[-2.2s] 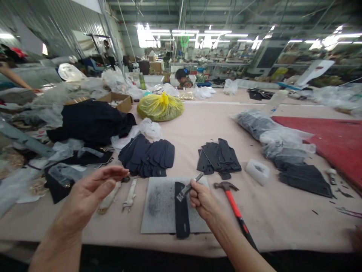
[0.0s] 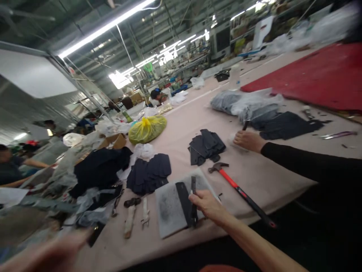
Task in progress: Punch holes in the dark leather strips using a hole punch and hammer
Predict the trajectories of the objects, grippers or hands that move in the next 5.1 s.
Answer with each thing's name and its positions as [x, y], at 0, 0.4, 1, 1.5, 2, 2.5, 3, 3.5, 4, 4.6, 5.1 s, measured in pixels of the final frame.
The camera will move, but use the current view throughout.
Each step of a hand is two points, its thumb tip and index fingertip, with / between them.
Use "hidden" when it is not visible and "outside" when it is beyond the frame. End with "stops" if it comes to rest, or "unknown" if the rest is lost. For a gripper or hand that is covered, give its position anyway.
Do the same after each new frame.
metal hole punch: [193, 198] [182, 193] [162, 191] [166, 182] [169, 183] [169, 184] [173, 182] [175, 181] [175, 182] [169, 180] [171, 181]
right hand: [187, 195]/[195, 203] [179, 199]/[188, 202] [185, 193]/[185, 193] [185, 229]/[180, 196] [187, 229]/[180, 194] unknown

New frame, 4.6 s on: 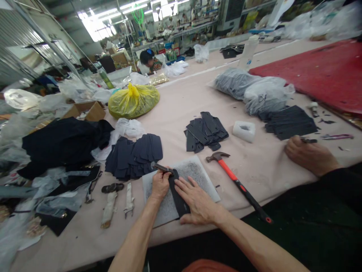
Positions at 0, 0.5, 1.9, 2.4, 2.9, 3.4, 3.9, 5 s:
metal hole punch: [162, 168] [165, 169] [172, 167] [172, 168] [171, 168] [157, 161] [154, 172] [160, 185]
red-handled claw hammer: [235, 180] [235, 180] [253, 112] [209, 160] [226, 172] [228, 176] stops
dark leather strip: [179, 195] [179, 195] [179, 195] [179, 195] [179, 195] [179, 194] [169, 177] [168, 175]
left hand: [168, 172]/[171, 171] [170, 173]/[173, 171] [171, 173]/[173, 173] [171, 174]/[173, 173] [171, 174]/[173, 174] [164, 166]/[166, 167] [161, 176]/[164, 174] [168, 187]/[171, 183]
right hand: [181, 226]/[174, 187] [181, 225]/[174, 186] [221, 156]/[221, 161] [211, 168]/[215, 174] [223, 173]/[225, 177] [184, 221]/[177, 192] [171, 197]/[168, 173] unknown

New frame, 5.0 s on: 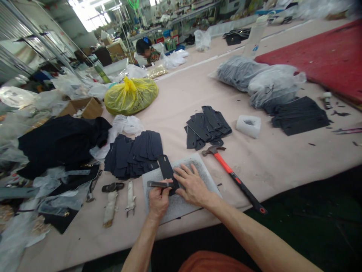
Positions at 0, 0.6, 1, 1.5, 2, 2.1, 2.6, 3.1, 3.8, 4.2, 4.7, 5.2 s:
metal hole punch: [160, 184] [166, 185] [171, 182] [171, 182] [172, 184] [172, 182] [170, 182] [168, 182] [151, 183] [153, 184] stops
red-handled claw hammer: [231, 173] [231, 173] [230, 179] [221, 185] [196, 215] [209, 196] [224, 178] [230, 175] stops
left hand: [168, 186]/[171, 182] [170, 187]/[173, 182] [170, 188]/[173, 186] [170, 189]/[173, 188] [170, 189]/[173, 188] [170, 189]/[173, 188] [170, 188]/[173, 186] [170, 188]/[173, 183] [157, 187]/[162, 184] stops

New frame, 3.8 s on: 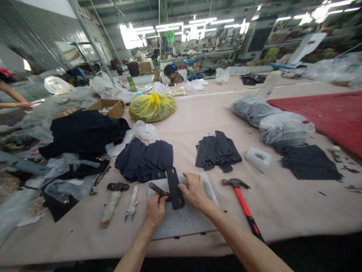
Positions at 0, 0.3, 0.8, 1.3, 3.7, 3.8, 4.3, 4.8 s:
metal hole punch: [159, 190] [161, 192] [162, 192] [162, 191] [164, 193] [158, 190] [170, 180] [169, 179]
dark leather strip: [175, 188] [181, 184] hidden hidden hidden hidden hidden hidden
left hand: [165, 196]/[169, 194] [164, 196]/[168, 195] [163, 196]/[168, 193] [163, 196]/[168, 192] [168, 200]/[171, 200] [165, 195]/[168, 194] [176, 184]/[179, 183] [177, 183]/[179, 182]
right hand: [183, 186]/[183, 176] [181, 168]/[181, 167] [174, 153]/[179, 150] unknown

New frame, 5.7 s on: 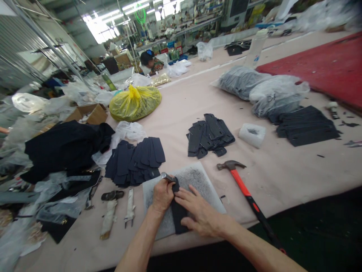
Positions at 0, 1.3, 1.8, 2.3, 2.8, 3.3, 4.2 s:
metal hole punch: [169, 178] [171, 175] [172, 175] [172, 176] [163, 172] [156, 187] [161, 195]
red-handled claw hammer: [248, 196] [209, 155] [270, 136] [233, 181] [238, 187] stops
dark leather strip: [179, 206] [179, 206] [179, 206] [179, 206] [178, 205] [172, 186] [171, 183]
left hand: [170, 181]/[174, 178] [170, 183]/[173, 181] [170, 183]/[173, 181] [170, 183]/[173, 180] [166, 179]/[168, 177] [163, 192]/[166, 189] [169, 198]/[173, 193]
right hand: [184, 220]/[175, 198] [200, 172]/[209, 180] [228, 165]/[214, 168] [233, 179]/[234, 188] [181, 235]/[173, 202] [175, 212]/[170, 184] [182, 199]/[173, 183]

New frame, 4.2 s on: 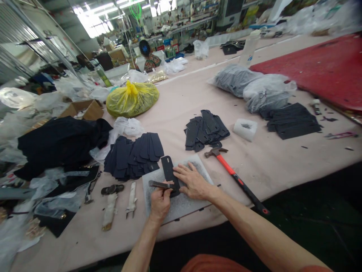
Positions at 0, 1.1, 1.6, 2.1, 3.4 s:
metal hole punch: [161, 185] [172, 183] [173, 185] [174, 185] [156, 181]
red-handled claw hammer: [234, 175] [232, 182] [204, 194] [212, 189] [242, 184]
right hand: [181, 189]/[173, 174] [226, 184]/[229, 184] [207, 194]/[217, 198] [206, 191]/[220, 197] [179, 194]/[170, 183]

